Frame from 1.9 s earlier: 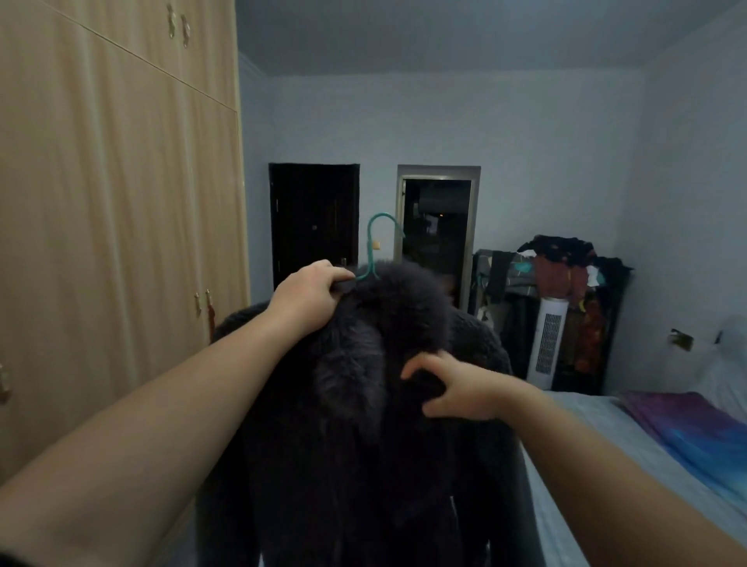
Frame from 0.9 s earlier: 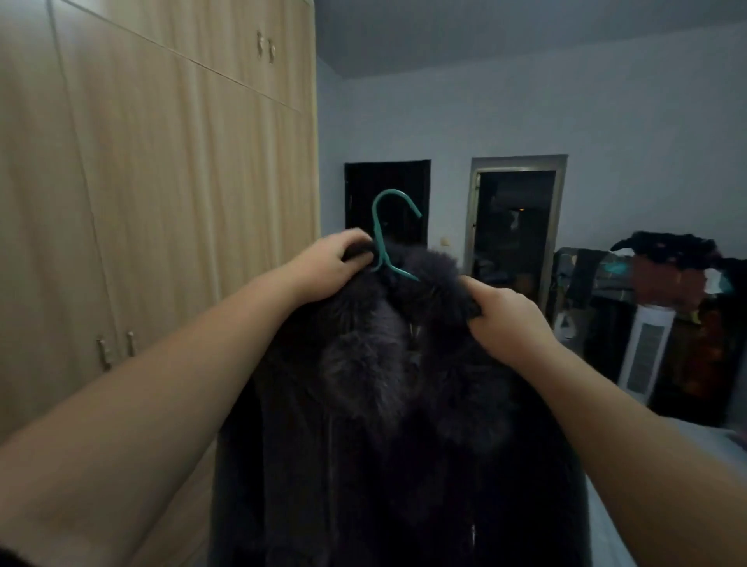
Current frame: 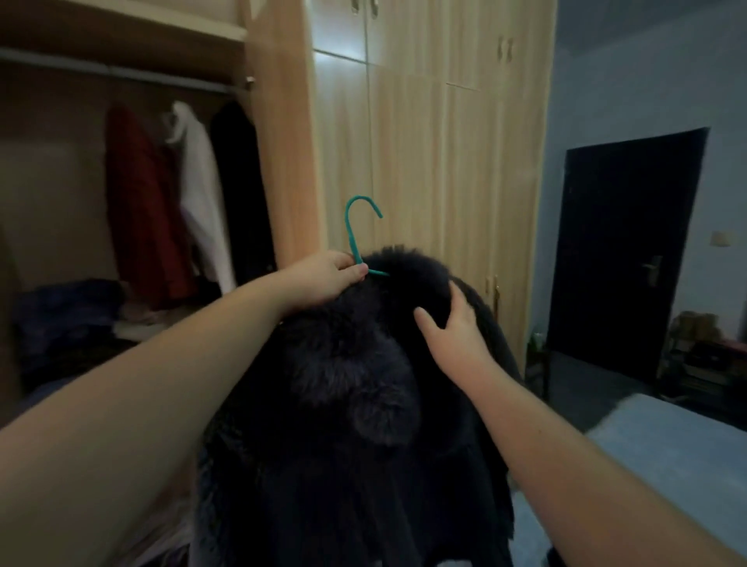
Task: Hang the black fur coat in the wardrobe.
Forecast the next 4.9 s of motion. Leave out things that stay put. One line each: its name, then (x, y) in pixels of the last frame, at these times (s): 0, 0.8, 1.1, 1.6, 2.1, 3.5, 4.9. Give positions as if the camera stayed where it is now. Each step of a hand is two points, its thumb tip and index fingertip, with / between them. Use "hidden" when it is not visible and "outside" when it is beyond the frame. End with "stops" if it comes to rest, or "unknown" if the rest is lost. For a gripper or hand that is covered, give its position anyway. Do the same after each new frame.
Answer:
black fur coat on teal hanger: (362, 415) (12, 524) (34, 504) (177, 424) (170, 350) (94, 169) (98, 177)
left hand: (369, 269)/(364, 285) (70, 349)/(56, 377) (70, 355)/(69, 381) (179, 355)/(181, 348) (90, 309)/(112, 296) (40, 131)/(24, 103) (73, 154)/(60, 129)
right hand: (414, 312)/(448, 282) (124, 424)/(142, 389) (61, 415)/(94, 384) (180, 385)/(193, 350) (197, 291)/(190, 282) (123, 120)/(112, 102) (95, 147)/(91, 119)

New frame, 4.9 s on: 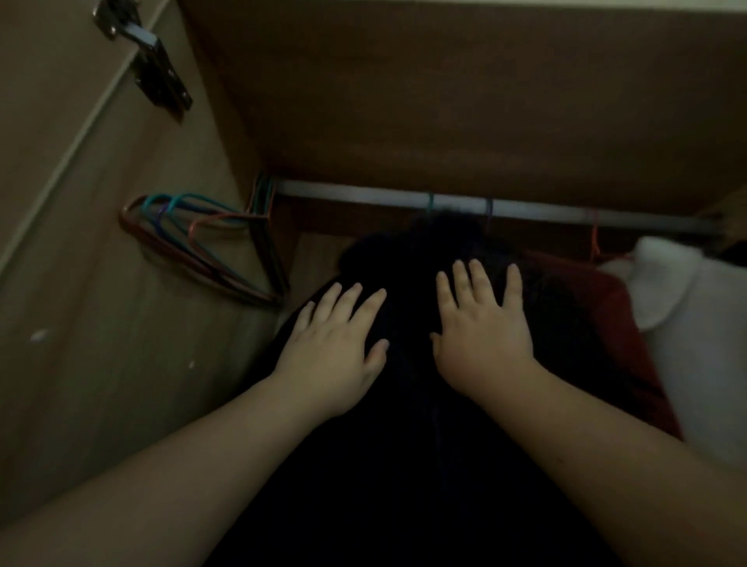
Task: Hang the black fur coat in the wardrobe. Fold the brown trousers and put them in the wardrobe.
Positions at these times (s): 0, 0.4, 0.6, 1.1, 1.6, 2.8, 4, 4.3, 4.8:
black fur coat on teal hanger: (420, 397) outside outside outside hidden hidden hidden hidden hidden
left hand: (387, 334)/(382, 280) outside/(354, 554) outside unknown
right hand: (429, 323)/(441, 266) outside unknown

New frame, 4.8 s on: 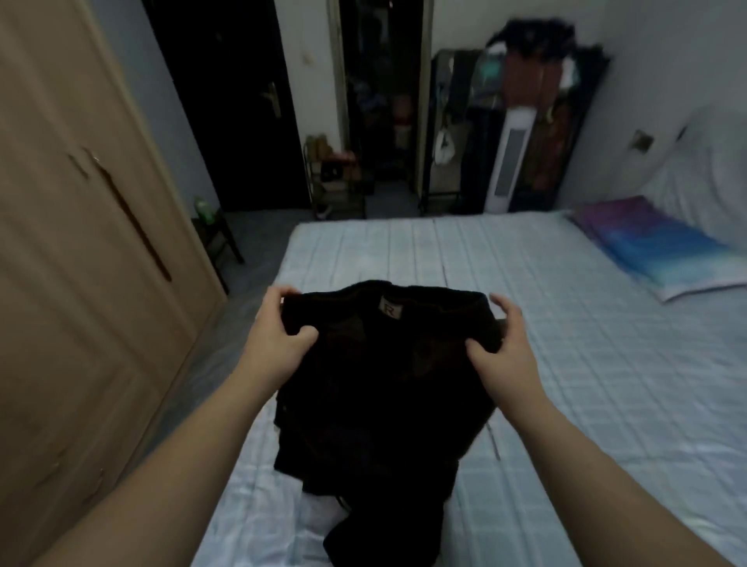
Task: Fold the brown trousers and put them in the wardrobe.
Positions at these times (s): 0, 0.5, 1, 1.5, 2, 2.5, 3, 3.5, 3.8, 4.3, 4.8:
brown trousers: (385, 397) (384, 325) (481, 136) (435, 272) (439, 365) (438, 430) (427, 496) (423, 511) (434, 493) (443, 483) (454, 460)
left hand: (310, 327)/(304, 300) (262, 147)/(261, 141) outside (333, 133)/(346, 159) (423, 283)/(437, 281) (432, 371)/(431, 340) (394, 429)/(415, 406) (379, 412)/(393, 384) (399, 388)/(411, 364) (412, 383)/(415, 366) (429, 391)/(412, 353)
right hand: (469, 342)/(484, 299) (542, 161)/(541, 159) outside (526, 126)/(523, 151) (458, 281)/(444, 281) (482, 352)/(447, 352) (473, 399)/(442, 382) (472, 437)/(479, 410) (494, 407)/(501, 405) (479, 415)/(481, 361) (479, 370)/(480, 346)

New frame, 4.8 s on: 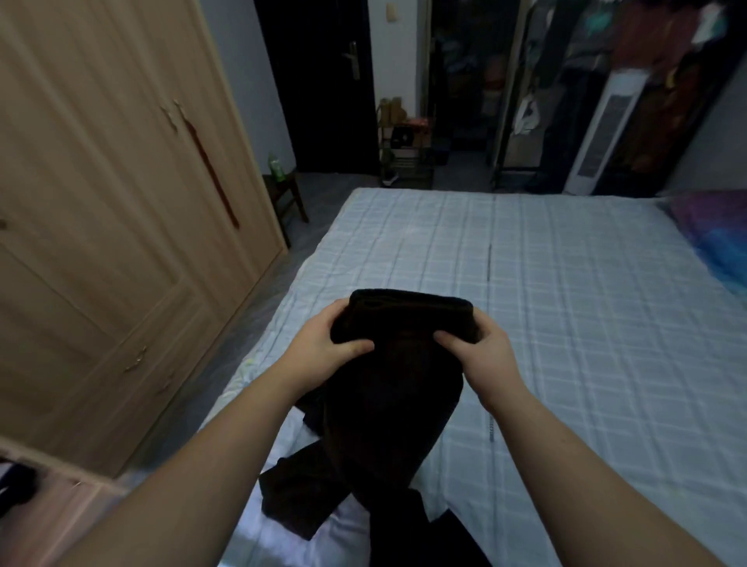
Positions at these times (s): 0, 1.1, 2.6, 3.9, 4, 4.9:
brown trousers: (385, 409) hidden (464, 392) (448, 457) (449, 461) (445, 483)

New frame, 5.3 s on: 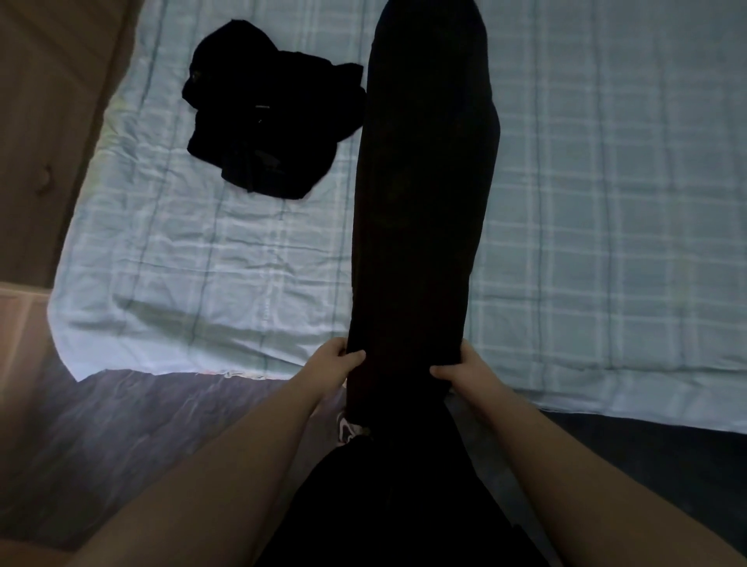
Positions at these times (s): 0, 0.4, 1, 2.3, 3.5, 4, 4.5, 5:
brown trousers: (420, 205) (418, 218) (404, 213) outside (419, 133) (418, 165) stops
left hand: (363, 352)/(361, 349) (365, 383)/(367, 360) (295, 326)/(326, 288) outside (391, 47)/(375, 36) (407, 96)/(402, 68) (411, 95)/(405, 59) (390, 247)/(391, 216)
right hand: (427, 372)/(435, 342) (440, 369)/(465, 319) (451, 368)/(460, 304) (606, 1)/outside (456, 47)/(470, 47) (422, 93)/(434, 68) (426, 101)/(440, 66) (429, 240)/(438, 211)

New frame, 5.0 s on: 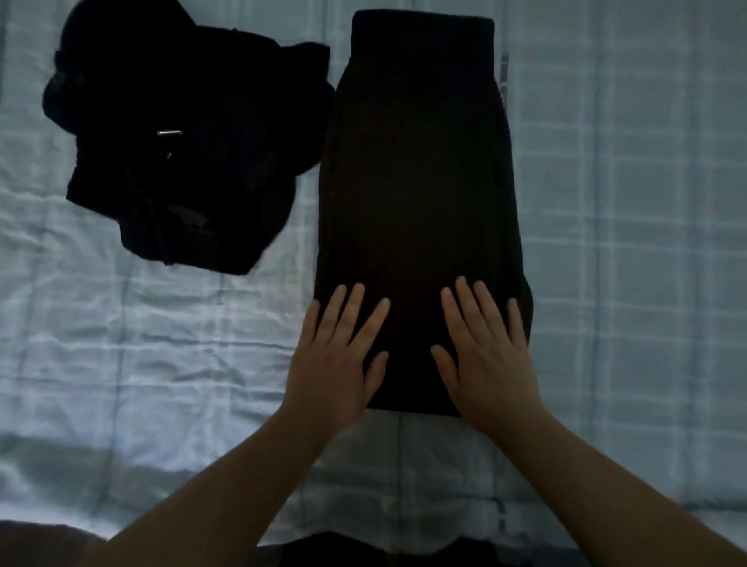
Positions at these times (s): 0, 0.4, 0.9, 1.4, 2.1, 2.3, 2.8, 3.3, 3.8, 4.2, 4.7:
brown trousers: (420, 216) (420, 216) (419, 220) (429, 287) (441, 203) (414, 180) (413, 212) (413, 212) (413, 212) (413, 212) (408, 222)
left hand: (380, 353)/(380, 302) (381, 360)/(379, 306) (340, 394)/(374, 351) (301, 502)/(357, 417) (302, 105)/outside (314, 44)/(308, 16) (387, 151)/(375, 93) (377, 173)/(372, 116) (369, 175)/(372, 122) (368, 158)/(345, 98) (363, 180)/(342, 132)
right hand: (437, 345)/(450, 293) (440, 356)/(444, 300) (469, 413)/(437, 354) (573, 528)/(507, 427) (635, 116)/(679, 21) (523, 110)/(539, 22) (439, 160)/(460, 100) (424, 181)/(440, 132) (424, 182)/(440, 130) (460, 164)/(496, 100) (448, 183)/(477, 127)

